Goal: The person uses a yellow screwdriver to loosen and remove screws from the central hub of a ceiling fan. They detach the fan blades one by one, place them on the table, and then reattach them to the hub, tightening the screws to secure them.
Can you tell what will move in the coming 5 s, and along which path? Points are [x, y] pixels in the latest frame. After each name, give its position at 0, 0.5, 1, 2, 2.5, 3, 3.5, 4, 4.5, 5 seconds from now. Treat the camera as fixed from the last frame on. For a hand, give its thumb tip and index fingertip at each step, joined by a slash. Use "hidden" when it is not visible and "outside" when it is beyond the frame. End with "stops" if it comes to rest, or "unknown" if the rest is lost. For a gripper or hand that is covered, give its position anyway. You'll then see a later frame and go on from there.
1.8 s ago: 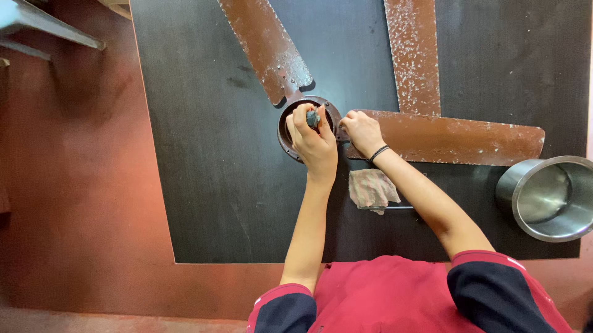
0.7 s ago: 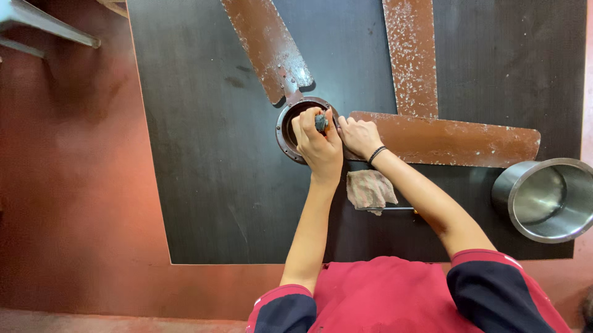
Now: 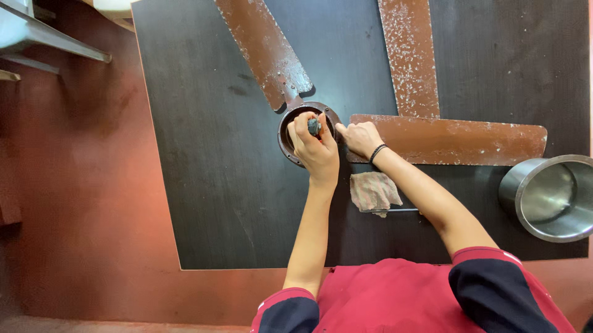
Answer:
brown ceiling fan motor hub: [309, 133] [310, 134] [308, 133] [307, 134] [316, 158] [313, 177] [311, 179] [308, 171] [305, 146] [299, 133]
yellow-handled screwdriver: [410, 210] [410, 210] [410, 210] [410, 210] [410, 210] [423, 241] [420, 249] [399, 254] [364, 148] [334, 108]
left hand: [324, 115]/[308, 113] [326, 115]/[310, 113] [326, 113]/[309, 111] [326, 112]/[309, 111] [317, 122]/[298, 114] [306, 129]/[288, 120] [302, 136]/[285, 128] [306, 135]/[288, 126] [314, 125]/[295, 115] [317, 122]/[301, 116]
right hand: [346, 133]/[344, 127] [346, 132]/[345, 130] [343, 130]/[340, 127] [336, 130]/[338, 128] [385, 150]/[388, 146] [401, 214]/[395, 207] [396, 213]/[392, 205] [386, 183]/[381, 170] [359, 130]/[365, 114] [349, 117]/[358, 104]

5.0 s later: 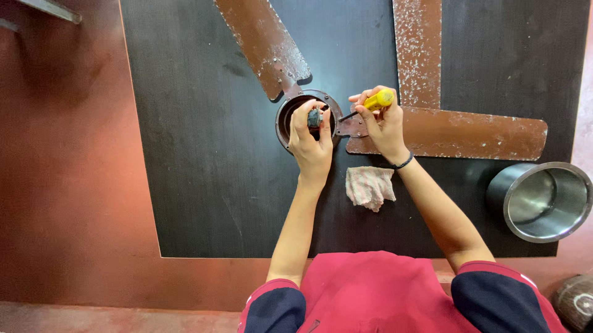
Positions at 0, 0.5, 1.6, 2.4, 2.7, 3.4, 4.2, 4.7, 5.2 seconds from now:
yellow-handled screwdriver: [372, 103] [371, 101] [371, 104] [363, 109] [368, 108] [358, 116] [364, 122] [367, 109] [381, 114]
right hand: [358, 106]/[369, 93] [357, 106]/[368, 93] [358, 110]/[367, 96] [353, 117]/[358, 102] [354, 108]/[368, 96] [355, 118]/[355, 101] [352, 125]/[359, 111] [352, 109]/[370, 94] [373, 112]/[384, 98]

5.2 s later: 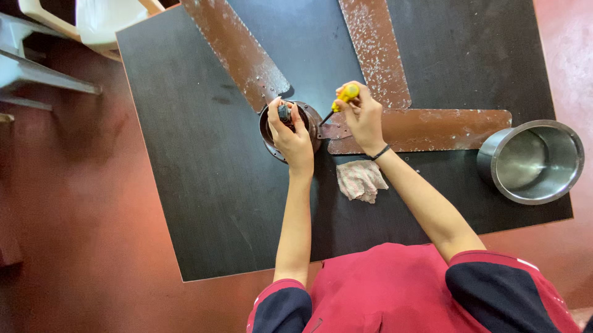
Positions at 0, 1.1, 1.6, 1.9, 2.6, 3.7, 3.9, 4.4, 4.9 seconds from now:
brown ceiling fan motor hub: [289, 129] [276, 130] [276, 130] [276, 130] [276, 130] [276, 130] [276, 130] [276, 130] [274, 125]
yellow-handled screwdriver: [342, 99] [358, 177] [352, 184] [345, 193] stops
small metal screw: hidden hidden hidden hidden hidden [355, 171] [341, 168] hidden hidden
left hand: [296, 107]/[278, 98] [338, 194]/[329, 179] [327, 197]/[326, 190] [358, 187]/[354, 181] [394, 182]/[390, 177] [353, 172]/[349, 168] [338, 168]/[333, 164] [292, 151]/[285, 153] [289, 130]/[263, 123]
right hand: [337, 100]/[343, 86] [373, 166]/[379, 166] [385, 169]/[388, 169] [410, 163]/[410, 161] [391, 167]/[393, 165] [360, 166]/[356, 169] [341, 163]/[340, 169] [358, 146]/[354, 152] [367, 140]/[367, 151]

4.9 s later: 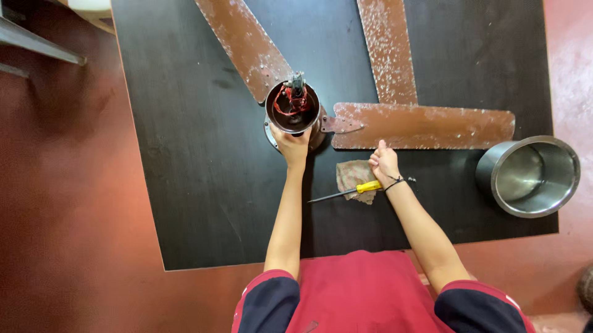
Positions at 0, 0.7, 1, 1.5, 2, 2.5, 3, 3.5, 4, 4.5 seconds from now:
brown ceiling fan motor hub: [295, 116] [291, 118] [291, 117] [292, 127] [288, 128] [288, 127] [288, 129] [290, 125] [295, 120] [298, 122]
brown fan blade: [423, 127] [423, 127] [423, 127] [430, 115] [429, 112] [427, 107] [428, 113] [433, 111] [433, 117] [433, 117]
left hand: [310, 122]/[283, 112] [308, 122]/[275, 114] [312, 130]/[278, 121] [321, 143]/[282, 134] [319, 143]/[278, 135] [318, 141]/[268, 132] [318, 141]/[268, 135] [318, 144]/[282, 136] [312, 146]/[271, 135] [329, 164]/[325, 155]
right hand: [382, 138]/[382, 150] [384, 135]/[385, 149] [384, 132]/[385, 145] [350, 136]/[355, 147] [346, 138]/[353, 145] [349, 138]/[355, 146] [347, 140]/[354, 149] [351, 140]/[355, 149] [366, 154]/[363, 144] [350, 142]/[351, 140]

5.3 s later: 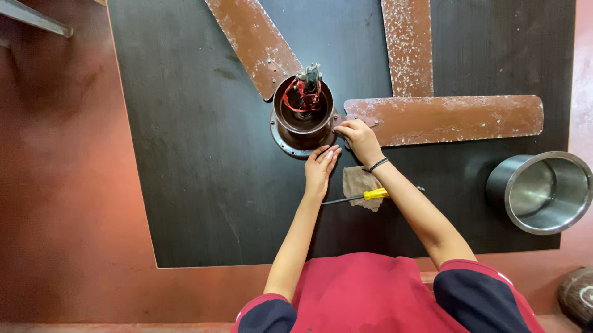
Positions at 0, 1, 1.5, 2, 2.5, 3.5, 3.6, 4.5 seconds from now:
small metal screw: [335, 129] [332, 157] [343, 142] [334, 136] [336, 135] hidden hidden hidden
left hand: [329, 153]/[328, 147] [324, 151]/[328, 145] [344, 153]/[343, 150] [353, 148]/[356, 149] stops
right hand: [342, 133]/[337, 127] [337, 159]/[336, 150] [348, 143]/[346, 138] [340, 135]/[338, 130] [342, 137]/[335, 132] [345, 140]/[340, 134] [343, 137]/[340, 133] [339, 137]/[337, 128]

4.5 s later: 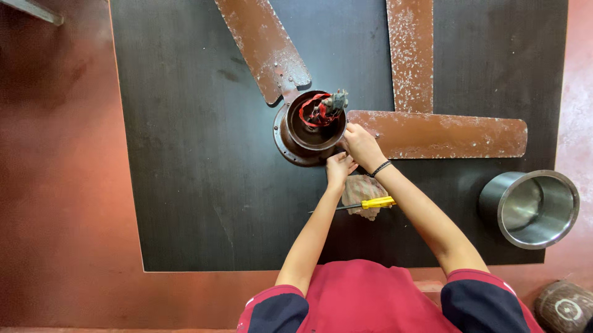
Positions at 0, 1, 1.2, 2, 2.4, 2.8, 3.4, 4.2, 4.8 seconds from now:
yellow-handled screwdriver: [362, 204] [362, 204] [362, 204] [362, 204] [354, 203] [350, 203] [392, 194] [391, 152] [382, 156]
left hand: [352, 153]/[354, 156] [350, 153]/[353, 153] [350, 153]/[353, 153] [347, 153]/[348, 154] [352, 183]/[350, 177] [353, 209]/[354, 196] [376, 206]/[368, 189] [340, 145]/[341, 130] [337, 144]/[336, 130]
right hand: [341, 143]/[340, 134] [341, 141]/[340, 138] [341, 141]/[342, 137] [353, 150]/[357, 146] [371, 206]/[368, 192] [369, 207]/[367, 196] [400, 194]/[402, 179] [387, 156]/[400, 143] [378, 159]/[388, 143]

